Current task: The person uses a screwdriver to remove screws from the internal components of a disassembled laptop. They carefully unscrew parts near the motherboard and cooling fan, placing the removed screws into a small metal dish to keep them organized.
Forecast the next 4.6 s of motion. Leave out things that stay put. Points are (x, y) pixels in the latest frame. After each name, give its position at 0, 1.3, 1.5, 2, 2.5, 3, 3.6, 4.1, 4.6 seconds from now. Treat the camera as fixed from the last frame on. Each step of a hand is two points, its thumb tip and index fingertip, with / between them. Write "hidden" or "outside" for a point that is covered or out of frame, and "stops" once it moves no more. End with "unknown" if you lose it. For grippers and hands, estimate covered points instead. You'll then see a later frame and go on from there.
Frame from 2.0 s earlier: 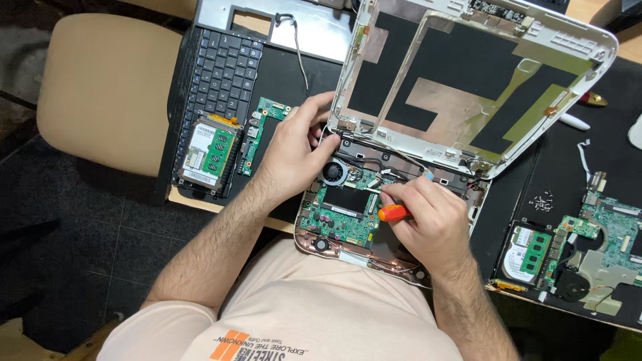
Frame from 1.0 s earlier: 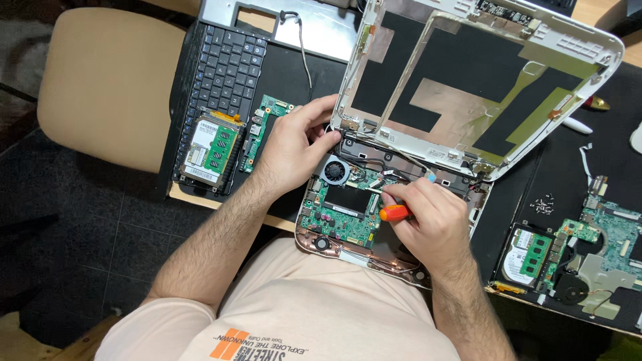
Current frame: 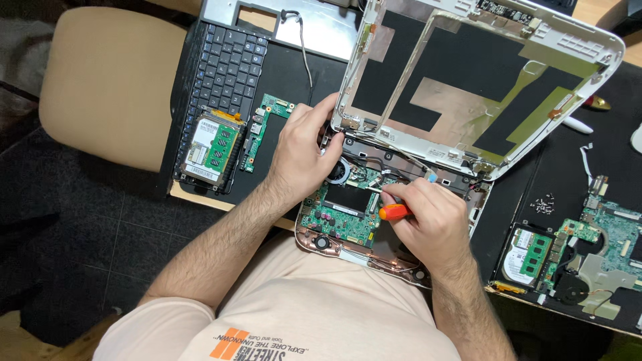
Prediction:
orange-red handled screwdriver: (394, 212) hidden hidden hidden (408, 207) (357, 194) (354, 183) stops
right hand: (386, 191)/(383, 192) outside outside outside (406, 194)/(374, 170) (366, 181)/(348, 158) (363, 175)/(352, 161) stops

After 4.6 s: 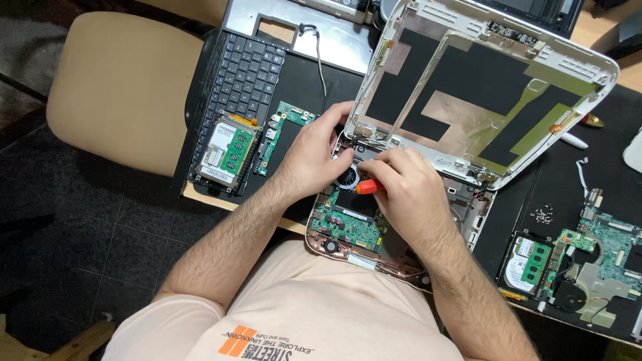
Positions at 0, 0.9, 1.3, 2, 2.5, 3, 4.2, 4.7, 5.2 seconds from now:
orange-red handled screwdriver: (368, 187) (367, 173) (359, 177) (369, 172) (372, 174) (375, 171) (363, 180) (367, 176) (375, 172)
left hand: (350, 152)/(360, 104) (346, 157)/(358, 103) (347, 158)/(359, 104) (344, 153)/(356, 105) (347, 156)/(347, 154) (352, 155)/(344, 155) (347, 176)/(345, 162) (343, 180)/(340, 168) (342, 164)/(338, 156)

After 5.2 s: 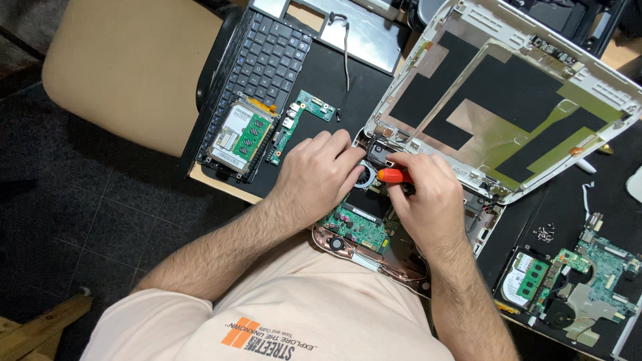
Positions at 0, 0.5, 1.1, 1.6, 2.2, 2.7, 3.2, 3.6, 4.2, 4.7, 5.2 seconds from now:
orange-red handled screwdriver: (393, 175) (394, 175) (393, 175) (388, 183) (395, 197) (392, 190) (405, 199) (388, 198) (388, 192) (383, 190) (381, 194)
left hand: (361, 163)/(358, 155) (370, 174)/(371, 166) (368, 177)/(364, 158) (369, 178)/(367, 162) (368, 174)/(367, 161) (369, 176)/(370, 163) (370, 178)/(365, 167) (371, 146)/(361, 143) (362, 151)/(362, 148) stops
right hand: (392, 174)/(387, 160) (393, 173)/(389, 160) (393, 174)/(388, 162) (387, 185)/(392, 176) (395, 196)/(395, 188) (395, 190)/(393, 184) (402, 188)/(395, 179) (392, 179)/(383, 173) (389, 178)/(385, 173) (384, 178)/(379, 170) (384, 180)/(375, 167)

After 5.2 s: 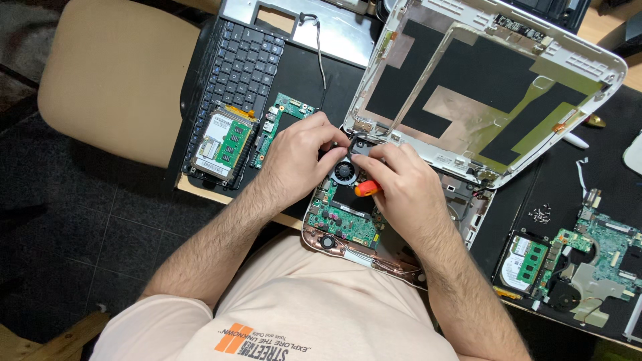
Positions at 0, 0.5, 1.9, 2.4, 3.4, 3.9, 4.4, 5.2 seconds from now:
left hand: (340, 150)/(344, 146) (348, 148)/(348, 150) (345, 148)/(359, 106) (349, 139)/(358, 106) (352, 137)/(362, 110) (349, 145)/(362, 106) (349, 150)/(365, 107) (346, 151)/(359, 100)

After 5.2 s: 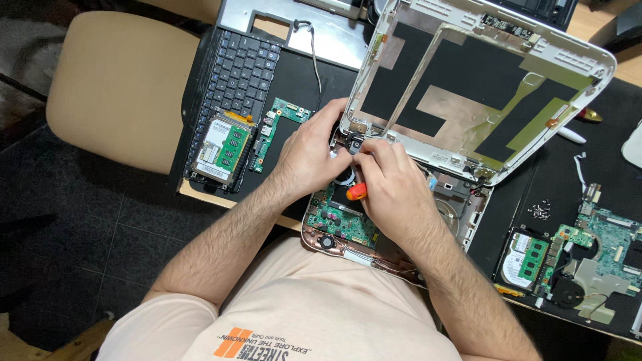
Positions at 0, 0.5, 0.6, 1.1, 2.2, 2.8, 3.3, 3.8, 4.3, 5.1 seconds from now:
orange-red handled screwdriver: (357, 192) (361, 194) (361, 193) (362, 194) (426, 228) (428, 287) (425, 242) (391, 202) (396, 198) (366, 216)
left hand: (341, 152)/(352, 102) (342, 146)/(353, 105) (344, 142)/(354, 106) (349, 134)/(355, 106) (338, 148)/(337, 121) (358, 182)/(360, 163) (361, 186)/(359, 161) (360, 186)/(358, 160) (359, 187)/(358, 162) (349, 196)/(361, 164)
right hand: (363, 172)/(358, 164) (366, 178)/(359, 168) (366, 178)/(358, 168) (367, 177)/(358, 167) (416, 206)/(401, 194) (406, 259)/(399, 254) (414, 225)/(407, 202) (409, 182)/(397, 183) (402, 178)/(396, 176) (375, 198)/(369, 192)

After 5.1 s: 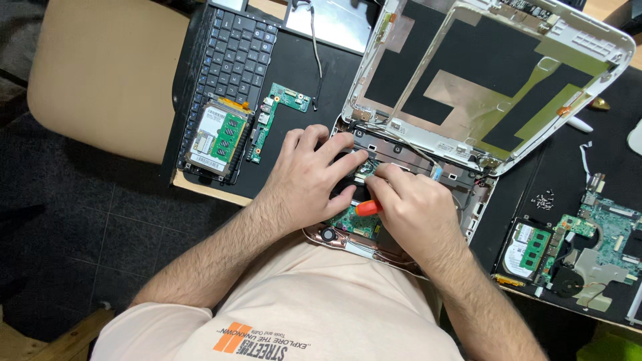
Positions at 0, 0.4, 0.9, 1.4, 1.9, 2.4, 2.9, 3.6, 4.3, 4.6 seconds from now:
orange-red handled screwdriver: (368, 208) (366, 210) (362, 209) (360, 209) (371, 205) (367, 208) (369, 201) (366, 202) (362, 199) (384, 228)
left hand: (351, 187)/(364, 155) (356, 187)/(366, 156) (354, 184)/(364, 154) (353, 178)/(357, 160) (350, 175)/(342, 173) (352, 177)/(353, 173) (350, 178)/(347, 163) (351, 178)/(346, 101) stops
right hand: (377, 189)/(372, 184) (378, 185)/(370, 183) (370, 183)/(366, 184) (371, 189)/(367, 184) (371, 186)/(370, 184) (370, 190)/(368, 185) (369, 184)/(369, 182) (365, 182)/(370, 181) (366, 179)/(372, 180) (380, 211)/(383, 206)

